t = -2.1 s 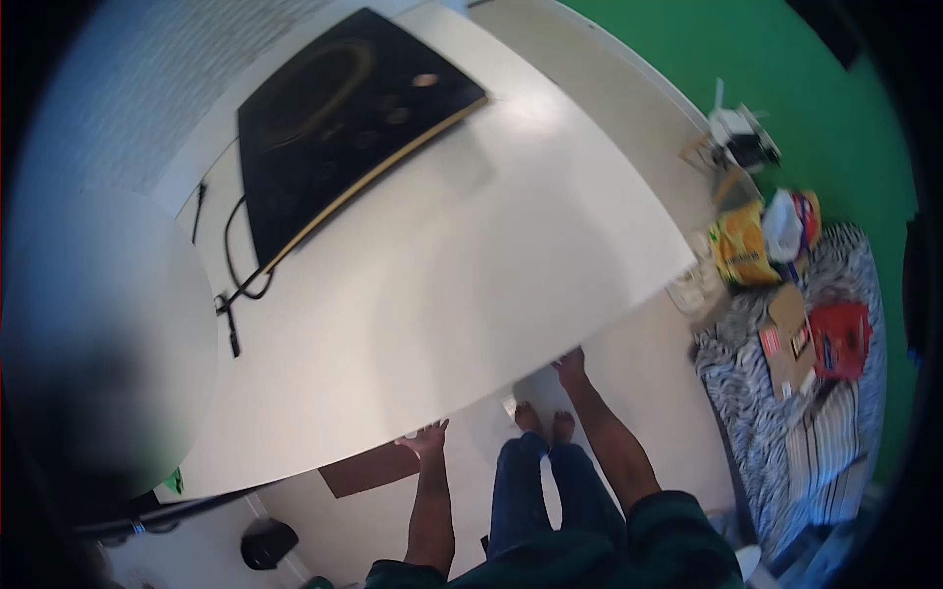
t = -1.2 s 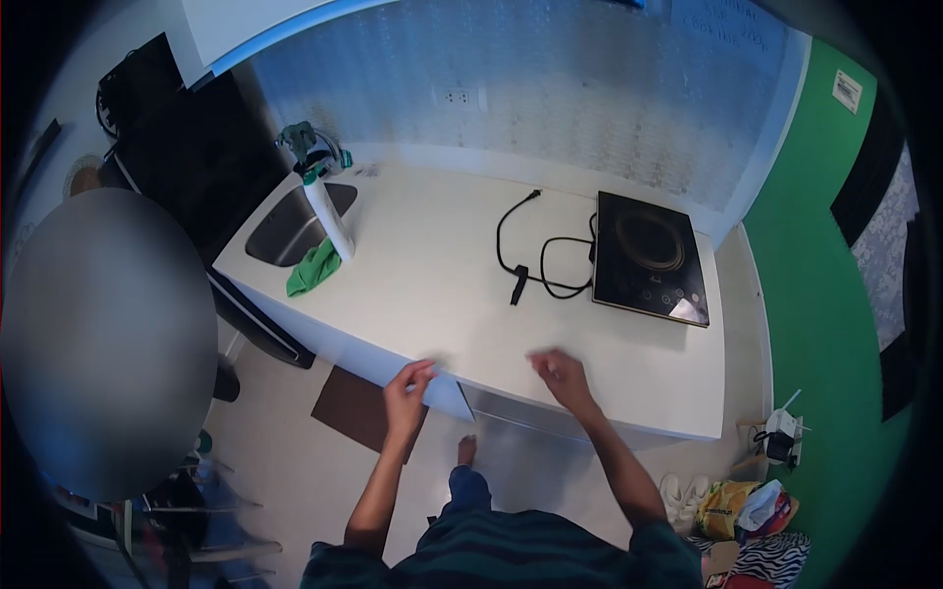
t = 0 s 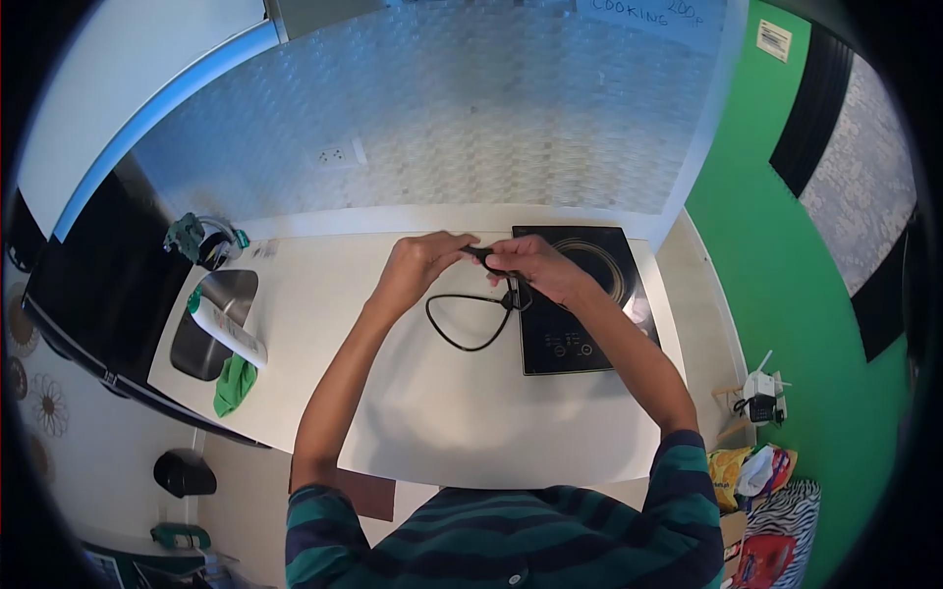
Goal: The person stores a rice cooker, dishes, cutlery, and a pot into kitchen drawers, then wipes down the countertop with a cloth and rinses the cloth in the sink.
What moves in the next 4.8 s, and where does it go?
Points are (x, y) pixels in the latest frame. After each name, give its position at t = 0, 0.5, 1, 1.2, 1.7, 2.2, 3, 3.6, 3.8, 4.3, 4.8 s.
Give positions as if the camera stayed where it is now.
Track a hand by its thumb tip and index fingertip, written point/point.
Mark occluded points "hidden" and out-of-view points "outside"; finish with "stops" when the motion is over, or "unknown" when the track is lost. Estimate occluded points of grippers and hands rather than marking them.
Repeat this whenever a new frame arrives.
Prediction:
black power cord: (494, 272) (680, 224) (643, 458) (673, 449) (714, 330) (709, 271) (685, 264) (670, 267) (665, 266) (657, 277) (624, 241)
left hand: (462, 256)/(469, 239) (541, 340)/(547, 287) (477, 393)/(487, 400) (549, 412)/(568, 423) (686, 311)/(691, 283) (650, 192)/(655, 160) (617, 180)/(611, 178) (594, 182)/(588, 179) (588, 177)/(583, 175) (583, 200)/(575, 200) (580, 212)/(573, 214)
right hand: (490, 257)/(483, 267) (711, 265)/(687, 256) (786, 353)/(780, 342) (812, 335)/(807, 328) (757, 201)/(754, 196) (696, 198)/(684, 196) (651, 191)/(655, 203) (631, 185)/(630, 202) (624, 189)/(619, 200) (609, 215)/(608, 221) (628, 243)/(625, 233)

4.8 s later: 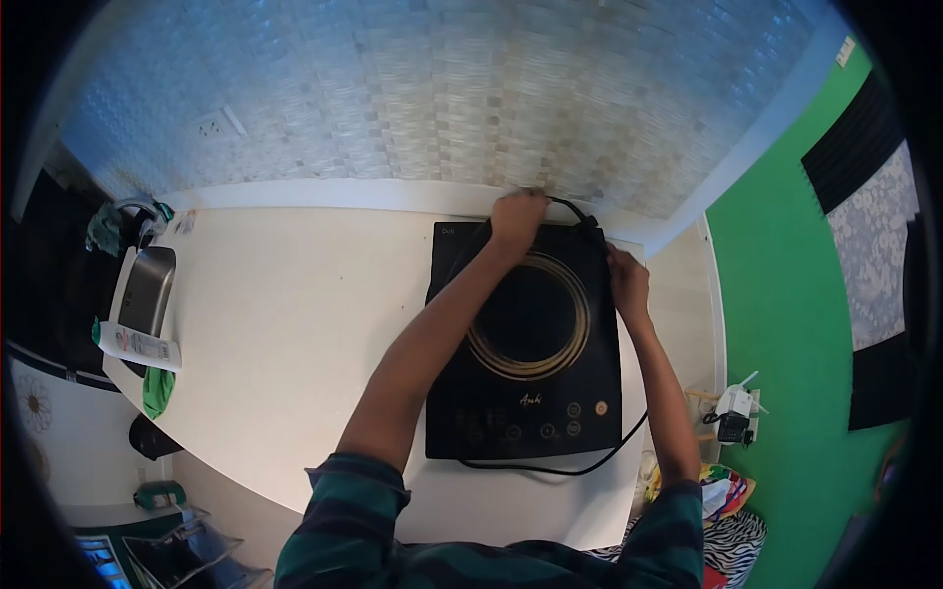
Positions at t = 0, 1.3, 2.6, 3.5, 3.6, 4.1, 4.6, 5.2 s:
black induction cooktop: (528, 342) (511, 405) (493, 443) (221, 556) (201, 545) (122, 429) (119, 359) (122, 347)
black power cord: (607, 247) (633, 354) (544, 323) (178, 472) (161, 464) (105, 358) (121, 302) (135, 305)
left hand: (547, 202)/(537, 203) (420, 331)/(425, 328) (409, 423)/(406, 388) (192, 568)/(184, 549) (177, 561)/(172, 545) (104, 444)/(103, 432) (98, 362)/(101, 352) (101, 346)/(102, 338)
right hand: (611, 258)/(610, 242) (596, 280)/(593, 292) (588, 409)/(572, 400) (219, 523)/(236, 510) (193, 509)/(209, 501) (119, 390)/(136, 395) (116, 323)/(135, 322) (122, 320)/(142, 319)

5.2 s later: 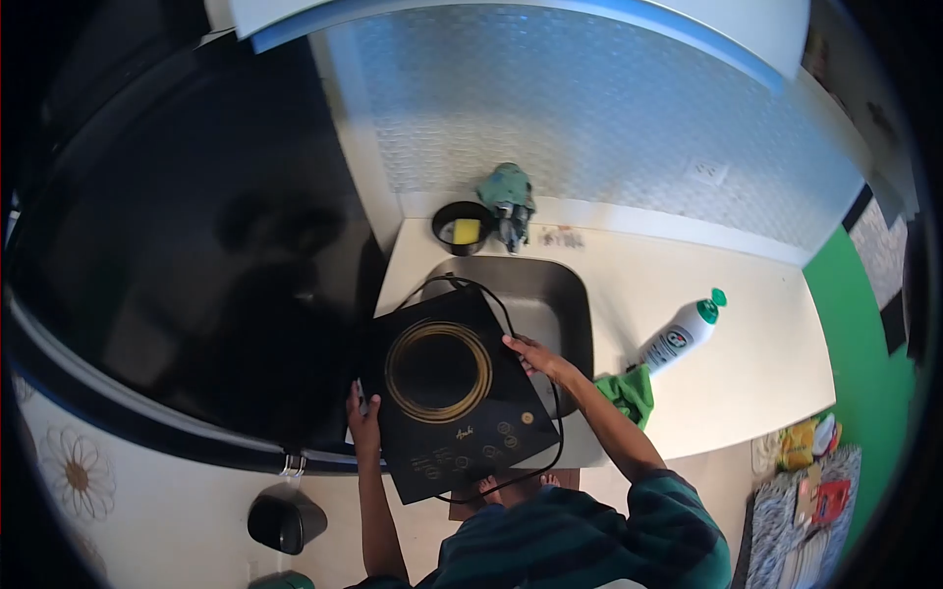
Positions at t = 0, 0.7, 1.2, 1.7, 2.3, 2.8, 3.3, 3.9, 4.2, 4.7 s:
black induction cooktop: (449, 390) (438, 405) (445, 402) (469, 405) stops
black power cord: (508, 321) (502, 344) (536, 386) stops
white Cif cleaner bottle: (678, 336) (678, 336) (678, 336) (738, 327) (809, 342) (834, 329) (836, 312) (550, 366) (375, 244) (386, 226)
bright green cloth: (628, 395) (628, 395) (628, 395) (628, 395) (628, 395) (628, 395) (704, 385) (725, 384) (700, 387) (578, 305)
left hand: (376, 395)/(356, 382) (368, 397)/(348, 381) (391, 399)/(369, 371) (662, 417)/(677, 376) (818, 186)/(846, 157) (795, 247)/(797, 204) (715, 405)/(703, 369) (565, 370)/(545, 357) (397, 264)/(373, 251) (410, 255)/(385, 251)
right hand: (506, 339)/(509, 343) (498, 378)/(501, 379) (652, 373)/(691, 366) (733, 358)/(748, 338) (807, 342)/(806, 334) (834, 337)/(833, 324) (821, 327)/(823, 315) (682, 406)/(675, 367) (688, 412)/(690, 387) (573, 282)/(564, 290)

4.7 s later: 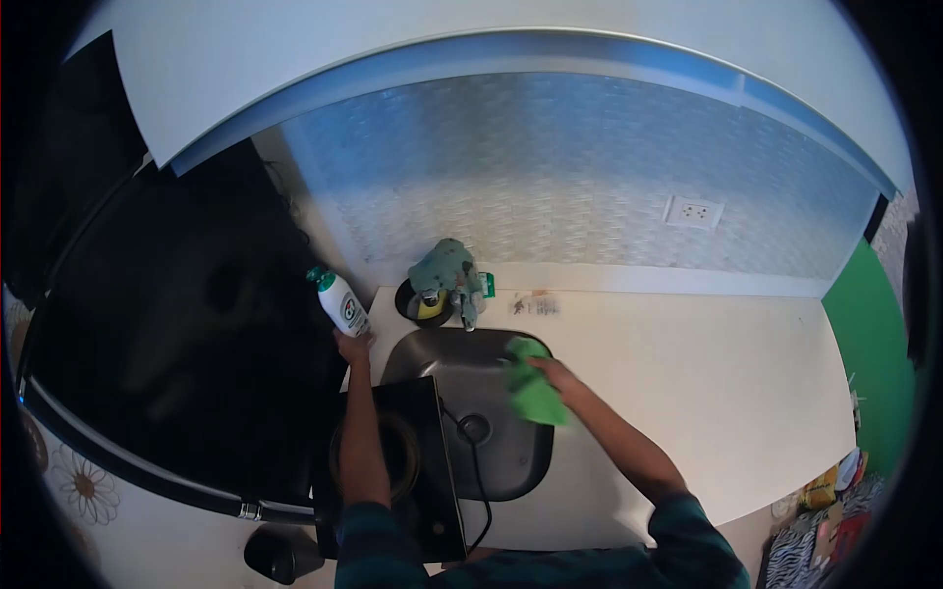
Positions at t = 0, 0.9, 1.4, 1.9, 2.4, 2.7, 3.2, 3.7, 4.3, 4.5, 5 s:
bright green cloth: (533, 383) (573, 382) (602, 387) stops
gray-teal patterned cloth: (448, 274) (448, 274) (391, 333) (455, 347) (442, 342) (437, 329) (443, 336) (476, 369) (499, 382) (517, 380) (762, 396)
left hand: (371, 330)/(348, 325) (405, 276)/(391, 255) (396, 315)/(390, 327) (459, 312)/(444, 331) (437, 308)/(442, 315) (449, 324)/(436, 322) (438, 307)/(432, 309) (449, 349)/(458, 352) (480, 347)/(483, 346) (511, 349)/(502, 344) (739, 373)/(733, 363)
right hand: (527, 359)/(520, 366) (549, 365)/(553, 357) (454, 354)/(447, 358) (475, 338)/(477, 338) (452, 316)/(446, 320) (447, 317)/(430, 321) (449, 326)/(446, 335) (477, 365)/(479, 354) (487, 353)/(472, 327) (528, 375)/(527, 370) (828, 348)/(818, 356)

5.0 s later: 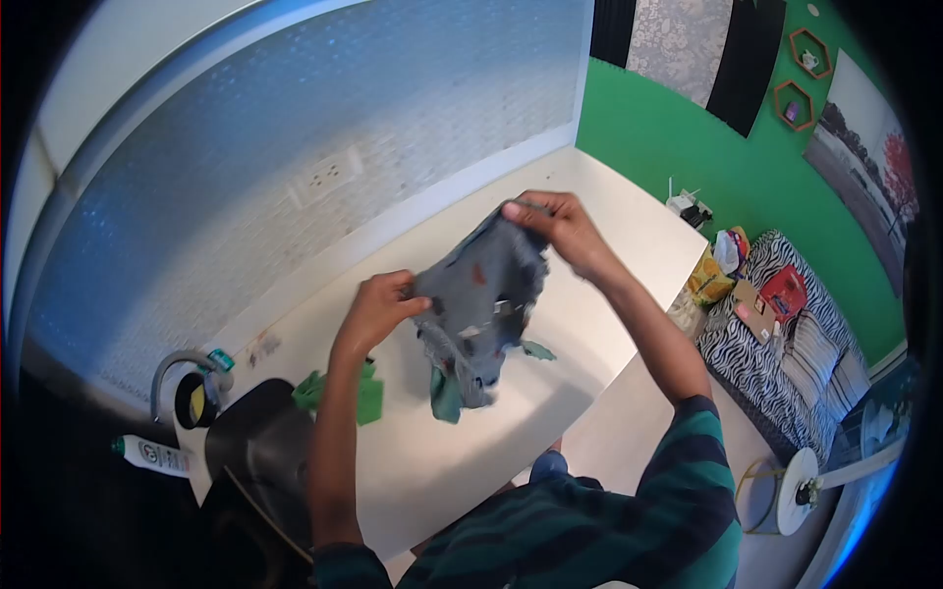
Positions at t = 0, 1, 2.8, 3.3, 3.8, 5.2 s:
gray-teal patterned cloth: (480, 306) (540, 257) hidden hidden (569, 165) (616, 241)
left hand: (424, 307)/(411, 301) (528, 332)/(517, 320) unknown
right hand: (506, 213)/(506, 228) (531, 267)/(532, 240) unknown

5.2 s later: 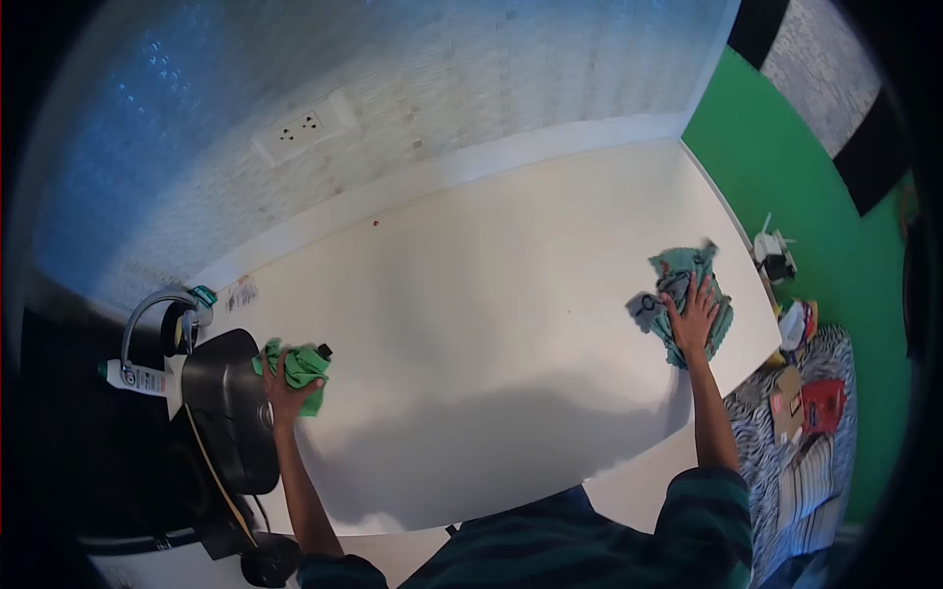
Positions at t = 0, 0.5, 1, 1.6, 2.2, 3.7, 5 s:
bright green cloth: (296, 373) (314, 493) (309, 544) (265, 504) (276, 513) stops
gray-teal patterned cloth: (682, 303) (530, 261) (337, 282) (390, 266) (280, 385) (236, 371) (207, 393)
small clear printed packet: (242, 293) (242, 293) (242, 293) (242, 293) (242, 293) (228, 273) (208, 309)
left hand: (313, 382)/(277, 351) (312, 504)/(292, 493) (309, 538)/(285, 533) (292, 517)/(240, 494) (262, 520)/(244, 485) (224, 278)/(220, 270) (180, 338)/(177, 333)
right hand: (660, 299)/(689, 275) (497, 236)/(523, 213) (295, 283)/(300, 254) (357, 257)/(359, 229) (260, 402)/(255, 383) (227, 360)/(211, 355) (196, 397)/(194, 388)

